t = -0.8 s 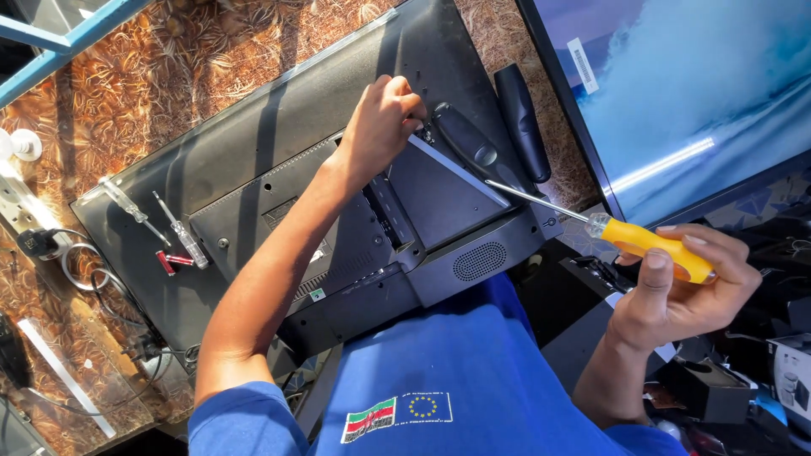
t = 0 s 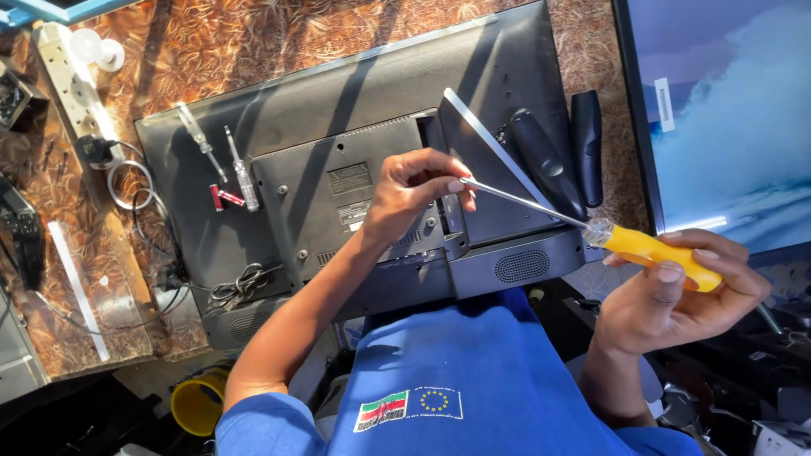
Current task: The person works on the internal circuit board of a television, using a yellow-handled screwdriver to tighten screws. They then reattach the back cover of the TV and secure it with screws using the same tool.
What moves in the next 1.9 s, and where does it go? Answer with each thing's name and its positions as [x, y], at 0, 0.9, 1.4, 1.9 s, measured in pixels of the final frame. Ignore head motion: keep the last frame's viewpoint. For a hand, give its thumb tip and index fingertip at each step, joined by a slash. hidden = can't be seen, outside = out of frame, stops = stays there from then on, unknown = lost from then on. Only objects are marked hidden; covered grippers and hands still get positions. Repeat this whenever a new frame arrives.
yellow-handled screwdriver: [616, 238] [467, 283] [285, 201] [188, 168]
small screw: [463, 180] [333, 246] [200, 195] [151, 180]
left hand: [464, 185]/[467, 179] [328, 252]/[326, 243] [316, 237]/[253, 211] [321, 234]/[253, 207]
right hand: [674, 261]/[700, 258] [497, 315]/[531, 297] [294, 201]/[333, 190] [198, 167]/[190, 152]

